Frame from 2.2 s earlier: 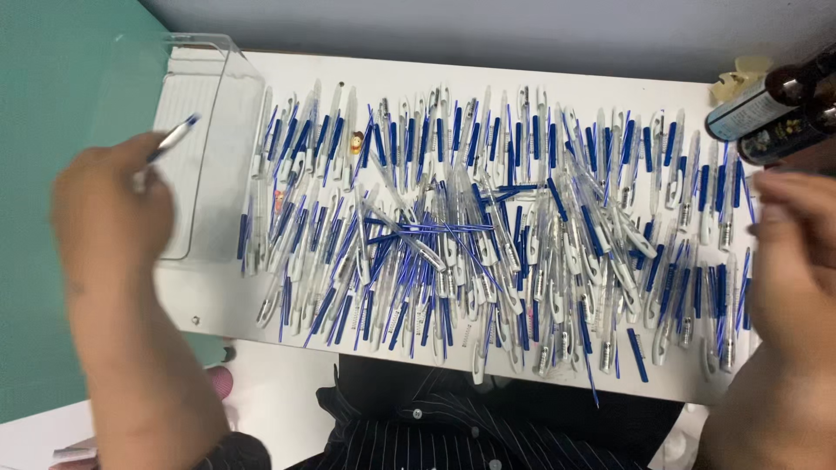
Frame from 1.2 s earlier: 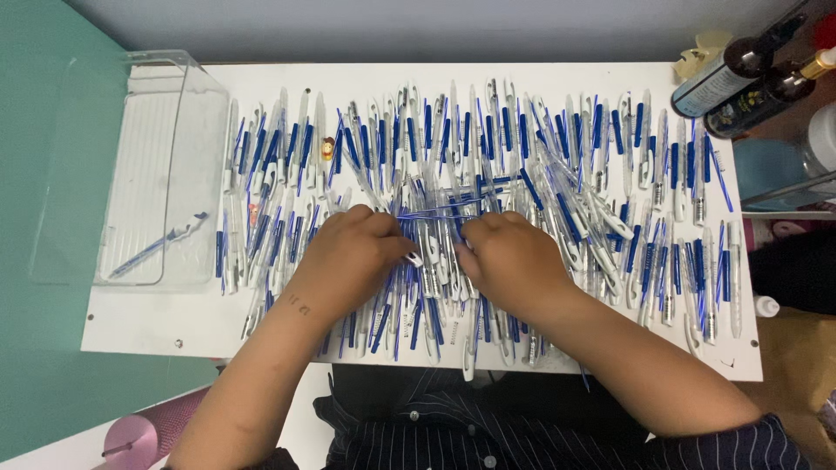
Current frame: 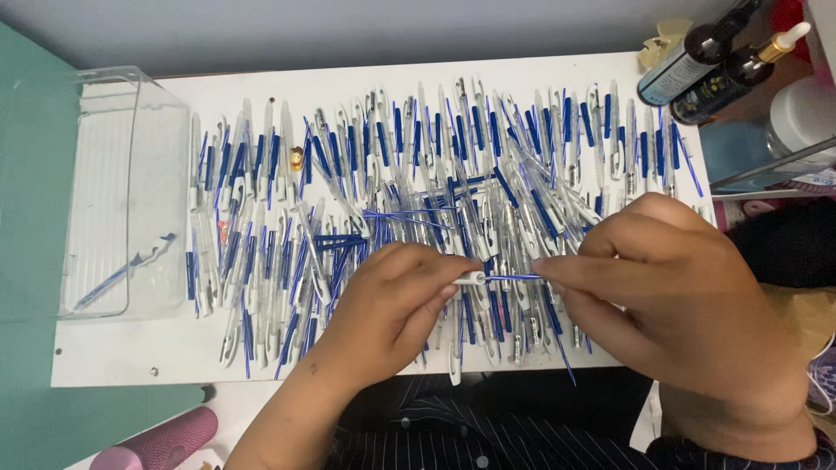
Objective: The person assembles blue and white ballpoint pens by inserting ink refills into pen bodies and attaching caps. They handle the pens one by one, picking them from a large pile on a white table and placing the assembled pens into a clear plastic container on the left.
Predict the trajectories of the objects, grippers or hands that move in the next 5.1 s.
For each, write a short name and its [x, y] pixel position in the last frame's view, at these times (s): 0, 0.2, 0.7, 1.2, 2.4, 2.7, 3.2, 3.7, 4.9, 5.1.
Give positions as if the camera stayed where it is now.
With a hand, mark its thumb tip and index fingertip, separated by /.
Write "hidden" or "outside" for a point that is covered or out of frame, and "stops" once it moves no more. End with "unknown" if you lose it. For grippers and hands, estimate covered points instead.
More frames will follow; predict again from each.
clear pen body with white clip: [462, 278] [467, 280] [372, 243] [402, 247] [428, 246] [458, 279] [442, 252] [499, 273] [460, 247] [433, 285]
thin blue ink refill: [513, 277] [495, 279] hidden hidden [427, 250] [390, 231] [400, 262] [469, 294] [323, 241] [249, 263]
left hand: [447, 293]/[476, 266] [450, 296]/[476, 271] [368, 260]/[388, 232] [392, 258]/[417, 234] [393, 217]/[408, 205] [363, 209]/[374, 210] [441, 275]/[443, 256] [480, 305]/[497, 279] [286, 227]/[372, 182] [176, 253]/[241, 179]
right hand: [559, 280]/[536, 275] [523, 289]/[508, 275] [496, 214]/[484, 198] [483, 226]/[491, 209] [465, 290]/[427, 286] [490, 324]/[475, 307] [485, 348]/[458, 340] [541, 241]/[539, 222] [467, 292]/[454, 269] [450, 318]/[436, 298]

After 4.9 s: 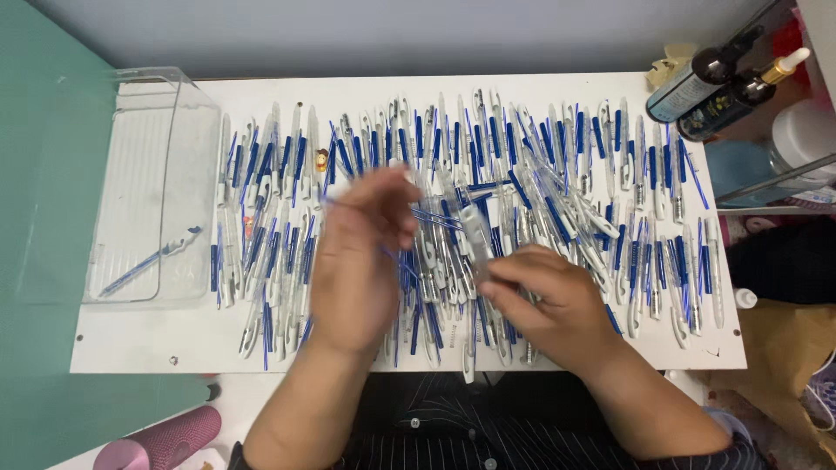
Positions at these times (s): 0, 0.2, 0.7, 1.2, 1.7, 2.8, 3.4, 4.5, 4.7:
clear pen body with white clip: [479, 248] [451, 284] [449, 298] [397, 237] [435, 235] [450, 286] [458, 309] stops
thin blue ink refill: [364, 228] [307, 240] [394, 261] hidden hidden hidden hidden hidden hidden
blue pen cap: [519, 189] [519, 189] [519, 189] [519, 189] [508, 184] [502, 206] [517, 202] [520, 211] [517, 215]
left hand: [333, 213]/[410, 177] [245, 226]/[305, 163] [425, 269]/[449, 199] [399, 241]/[437, 222] [421, 236]/[449, 226] [464, 248]/[479, 230] [479, 266]/[500, 234] [481, 270]/[500, 240] [479, 265]/[496, 241]
right hand: [487, 290]/[476, 266] [470, 314]/[457, 294] [465, 319]/[453, 300] [500, 236]/[490, 218] [517, 200]/[527, 191] [502, 202]/[500, 208] [518, 194]/[516, 203] [508, 199]/[515, 210] [501, 207]/[505, 204]

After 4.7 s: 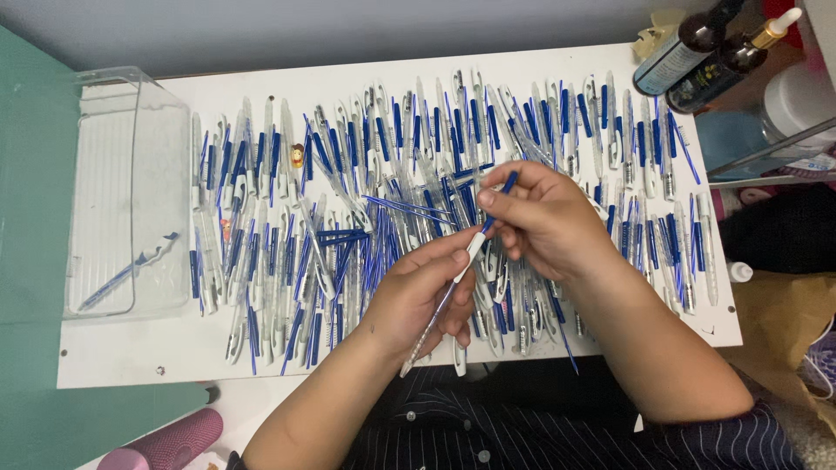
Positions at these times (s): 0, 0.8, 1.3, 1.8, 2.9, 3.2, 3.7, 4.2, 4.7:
clear pen body with white clip: [443, 303] [440, 302] [443, 289] [116, 211] [110, 258] stops
blue pen cap: [500, 200] hidden hidden [121, 174] [146, 218] stops
clear pen body with white clip: hidden hidden hidden hidden [428, 223] [415, 242] [398, 195] [425, 205] [437, 201]
left hand: [463, 255]/[481, 228] [464, 255]/[484, 235] [460, 254]/[478, 242] [138, 222]/[114, 188] [406, 246]/[420, 215] [410, 243]/[421, 224] [395, 208]/[407, 191] [419, 218]/[431, 192] [430, 216]/[442, 193]
right hand: [482, 193]/[487, 190] [474, 198]/[457, 227] [491, 234]/[456, 222] [675, 170]/[669, 141] [437, 242]/[447, 227] [478, 252]/[478, 224] [609, 148]/[604, 132] [511, 204]/[506, 190] [506, 196]/[507, 186]

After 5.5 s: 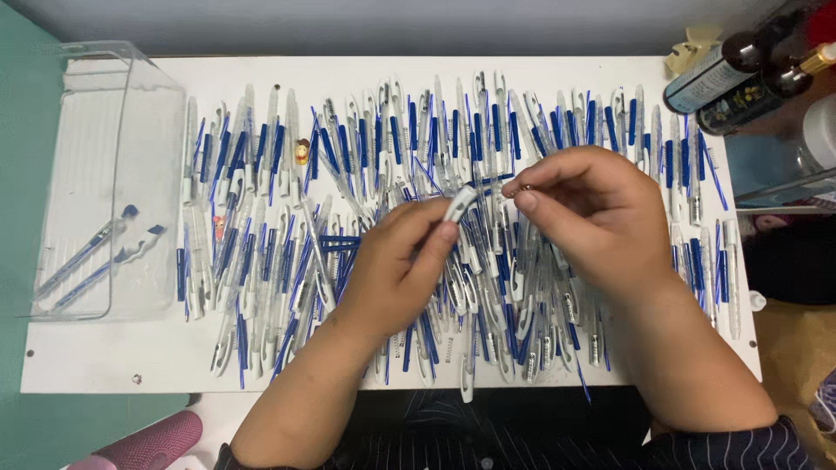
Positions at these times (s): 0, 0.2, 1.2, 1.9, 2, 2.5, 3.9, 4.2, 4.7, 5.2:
clear pen body with white clip: [455, 213] [474, 226] [462, 220] [417, 190] [418, 189] [437, 200] [409, 194] [409, 194] [447, 233] [439, 278]
small metal spring: [513, 187] [505, 197] [483, 198] hidden hidden hidden hidden hidden hidden hidden
thin blue ink refill: [428, 179] [428, 179] [428, 179] [436, 191] [438, 193] [451, 113] hidden hidden hidden hidden
blue pen cap: hidden hidden hidden hidden hidden hidden hidden [445, 201] [494, 192] [510, 204]
left hand: [452, 231]/[465, 207] [467, 245]/[483, 222] [455, 238]/[469, 213] [416, 206]/[432, 189] [414, 203]/[424, 183] [431, 212]/[444, 193] [410, 212]/[406, 196] [411, 210]/[405, 194] [457, 245]/[470, 205] [453, 244]/[469, 205]
right hand: [517, 201]/[521, 182] [510, 206]/[514, 188] [497, 214]/[484, 197] [475, 195]/[471, 180] [452, 218]/[459, 206] [491, 158]/[477, 166] [468, 191]/[457, 179] [452, 214]/[450, 193] [512, 156]/[516, 156] [525, 167]/[524, 172]

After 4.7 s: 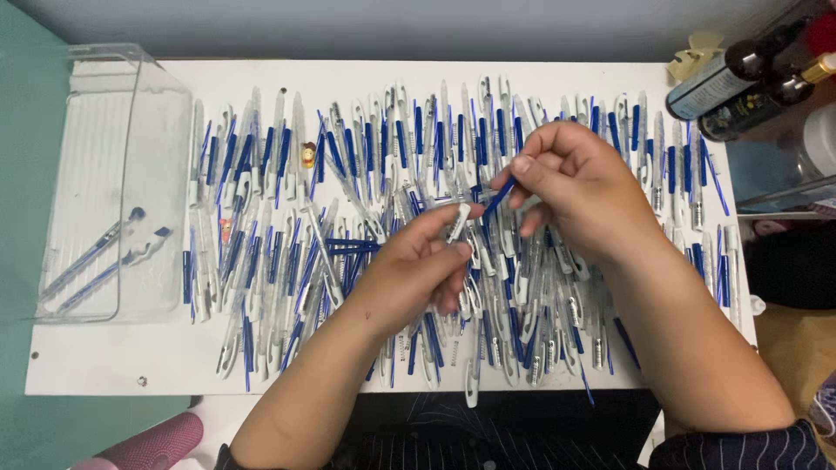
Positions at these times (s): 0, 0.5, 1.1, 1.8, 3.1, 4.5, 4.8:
clear pen body with white clip: [452, 238] [444, 282] [432, 293] [431, 292] [443, 304] [439, 304] [436, 304]
blue pen cap: [499, 197] [515, 209] [503, 210] [496, 213] stops
left hand: [463, 249]/[474, 210] [458, 248]/[474, 210] [466, 256]/[479, 226] [470, 256]/[476, 228] [476, 272]/[486, 223] [479, 278]/[480, 235] [477, 281]/[486, 233]
right hand: [517, 162]/[521, 162] [530, 172]/[528, 177] [517, 169]/[517, 179] [512, 172]/[511, 186] stops

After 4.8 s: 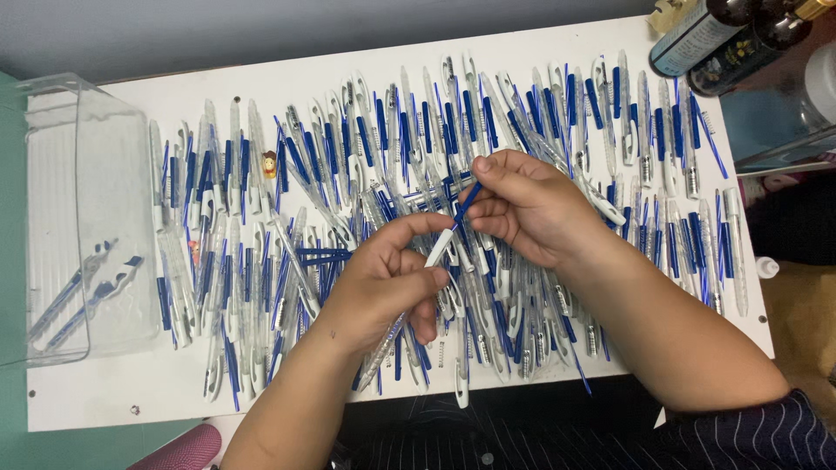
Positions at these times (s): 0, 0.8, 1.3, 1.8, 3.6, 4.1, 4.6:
clear pen body with white clip: [405, 309] [406, 305] [409, 306] [420, 289] [197, 226] [35, 288] outside
blue pen cap: [466, 204] [466, 207] [464, 212] [462, 217] [230, 164] [45, 270] outside
left hand: [444, 282]/[453, 229] [441, 275]/[448, 230] [446, 283]/[449, 225] [451, 265]/[452, 251] [246, 221]/[228, 163] [24, 285]/outside [305, 247]/[347, 218]
right hand: [485, 157]/[480, 174] [480, 166]/[478, 175] [474, 171]/[474, 181] [459, 190]/[457, 215] unknown

